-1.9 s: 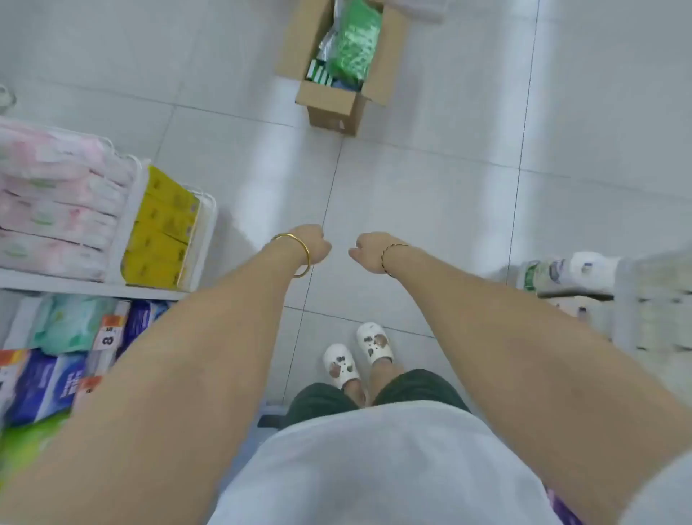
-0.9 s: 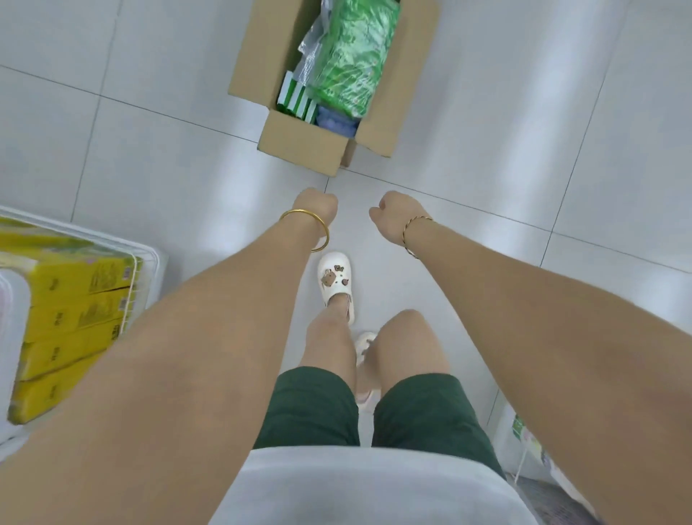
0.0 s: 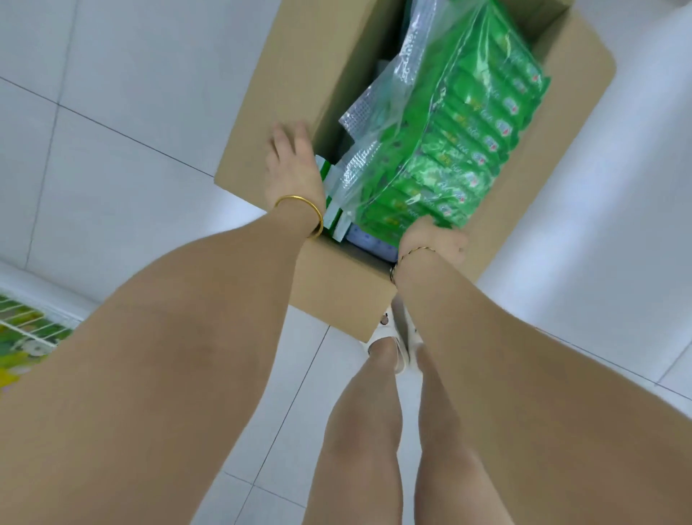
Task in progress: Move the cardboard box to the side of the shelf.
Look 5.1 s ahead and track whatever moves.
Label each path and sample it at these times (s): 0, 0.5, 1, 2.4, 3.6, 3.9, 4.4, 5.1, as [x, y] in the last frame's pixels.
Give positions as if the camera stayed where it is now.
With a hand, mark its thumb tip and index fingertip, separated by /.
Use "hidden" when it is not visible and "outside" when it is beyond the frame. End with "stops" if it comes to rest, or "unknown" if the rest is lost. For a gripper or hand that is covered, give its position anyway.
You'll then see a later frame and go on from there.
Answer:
open cardboard box: [405, 146] [409, 157] [393, 199] [297, 440] outside outside outside [142, 522]
left hand: [298, 178]/[292, 121] [284, 200]/[301, 123] [288, 252]/[298, 191] outside/[233, 495] outside outside outside outside
right hand: [431, 225]/[457, 234] [413, 267]/[459, 248] [420, 308]/[456, 274] outside outside outside outside outside

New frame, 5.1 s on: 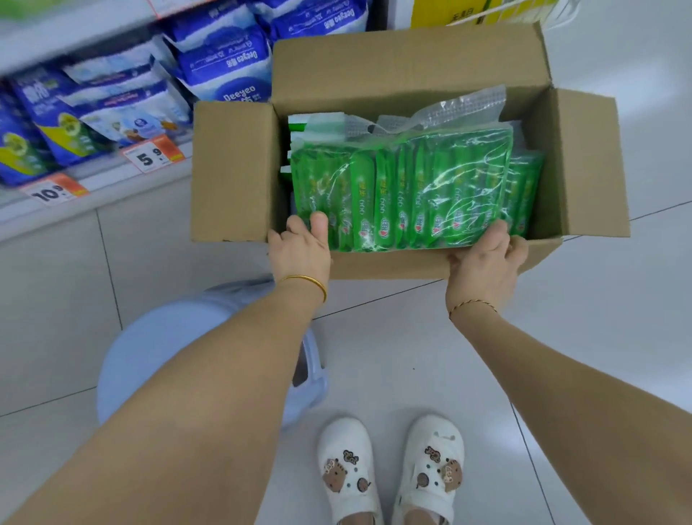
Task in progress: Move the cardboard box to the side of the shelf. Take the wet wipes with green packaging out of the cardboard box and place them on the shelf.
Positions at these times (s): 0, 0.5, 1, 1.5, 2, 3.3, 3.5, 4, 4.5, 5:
open cardboard box: [409, 162] [290, 161] [281, 196] stops
bagged bundle of green wet wipes: [400, 189] [400, 189] [400, 189] [400, 189] [400, 189] [400, 189] [400, 189] [286, 200] [272, 196] [180, 112]
left hand: [320, 276]/[301, 235] [214, 265]/[184, 238] [71, 245]/[64, 215] outside outside [44, 132]/[66, 123] [142, 148]/[153, 124] [203, 132]/[196, 151] [159, 86]/[170, 99] outside
right hand: [469, 253]/[493, 228] [343, 240]/[360, 203] [226, 256]/[244, 256] outside outside [141, 145]/[156, 127] [194, 176]/[197, 141] [223, 173]/[234, 146] [221, 175]/[231, 149] [112, 117]/[170, 119]

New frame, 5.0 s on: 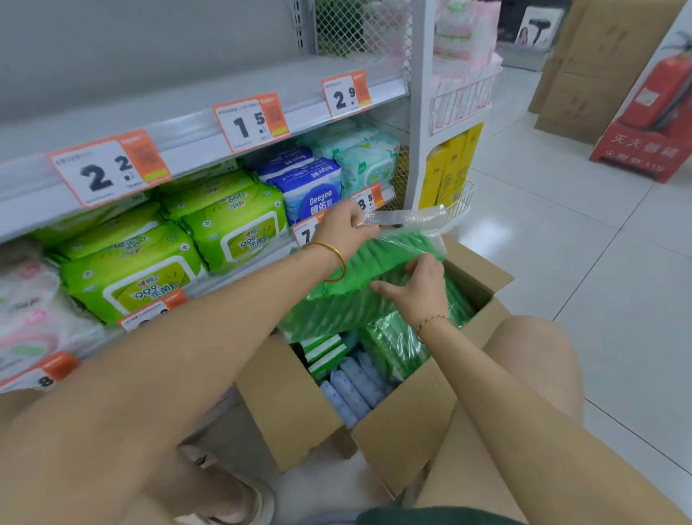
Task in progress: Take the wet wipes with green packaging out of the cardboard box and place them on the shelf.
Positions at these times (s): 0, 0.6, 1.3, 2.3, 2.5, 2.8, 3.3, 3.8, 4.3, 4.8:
bagged bundle of green wet wipes: [362, 284] [148, 231] outside outside outside outside outside outside stops
left hand: [376, 227]/[355, 223] [37, 69]/outside outside outside outside outside outside outside [267, 344]/[289, 314] [320, 333]/[328, 318]
right hand: [373, 281]/[408, 269] [224, 208]/[237, 185] outside [34, 120]/outside [41, 102]/outside [48, 95]/outside [44, 83]/outside [46, 86]/outside [336, 314]/[332, 298] [373, 347]/[378, 302]

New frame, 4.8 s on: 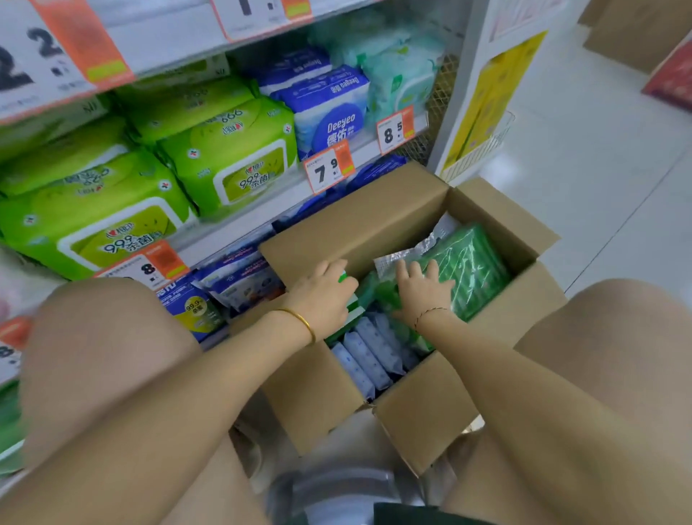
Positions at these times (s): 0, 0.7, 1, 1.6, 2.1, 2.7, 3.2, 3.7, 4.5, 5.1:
bagged bundle of green wet wipes: [454, 279] [433, 269] [429, 252] [174, 275] outside outside outside outside outside outside
left hand: [339, 298]/[349, 280] [359, 287]/[359, 245] [345, 244]/[322, 212] [23, 325]/outside unknown
right hand: [395, 311]/[403, 260] [463, 225]/[458, 235] [480, 169]/[483, 176] [240, 107]/[223, 115] [156, 35]/[132, 12] unknown

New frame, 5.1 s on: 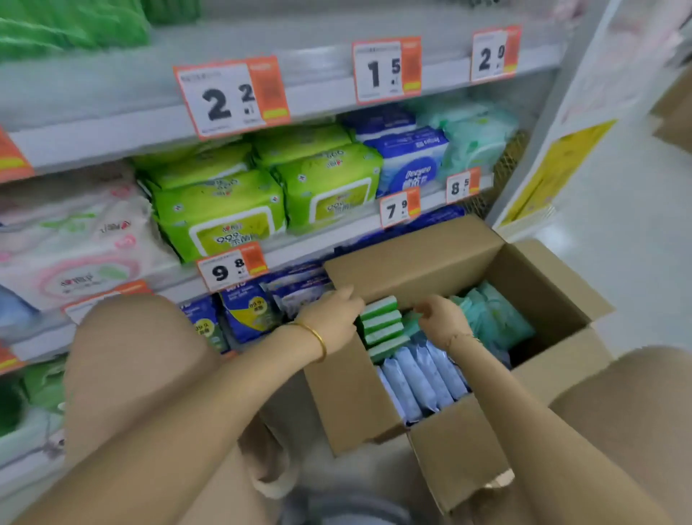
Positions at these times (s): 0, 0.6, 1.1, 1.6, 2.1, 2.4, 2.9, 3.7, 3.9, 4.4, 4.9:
small green wet wipe pack: [378, 308] [378, 308] [378, 308] [380, 309] [383, 293] [327, 263] [34, 57] outside outside outside outside
left hand: [347, 319]/[355, 307] [368, 317]/[368, 311] [357, 313]/[364, 304] [347, 317]/[354, 308] [363, 309]/[363, 290] [302, 252]/[308, 239] outside outside outside [309, 264]/[317, 235] [365, 320]/[367, 311]
right hand: [426, 316]/[418, 310] [412, 344]/[404, 335] [401, 352]/[387, 340] [406, 333]/[405, 339] [419, 264]/[421, 280] [376, 270]/[350, 242] [16, 51]/[36, 49] outside outside [358, 248]/[360, 236] [403, 334]/[392, 326]

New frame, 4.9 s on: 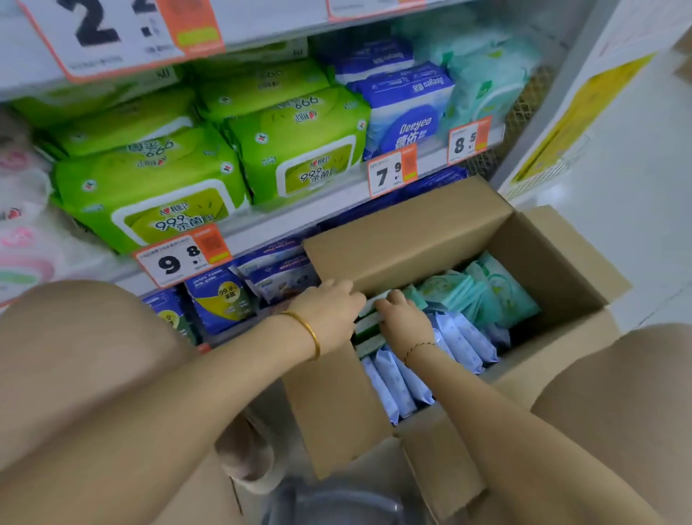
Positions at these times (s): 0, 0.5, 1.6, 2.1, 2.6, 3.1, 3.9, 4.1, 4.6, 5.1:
small green wet wipe pack: [369, 323] [387, 288] [135, 118] outside outside outside stops
small green wet wipe pack: [370, 346] [370, 346] [370, 346] [370, 346] [370, 346] [370, 346] [369, 345] [371, 326] [361, 280] [315, 281]
left hand: [350, 315]/[353, 302] [364, 301]/[343, 239] [27, 175]/[29, 158] outside outside outside [356, 300]/[360, 280] [352, 302]/[355, 283] [319, 246]/[332, 273] [288, 301]/[278, 251]
right hand: [396, 321]/[383, 310] [407, 242]/[409, 246] [80, 139]/[62, 108] outside outside outside [400, 342]/[387, 334] [388, 328]/[393, 326] [381, 289]/[379, 276] [364, 260]/[360, 257]

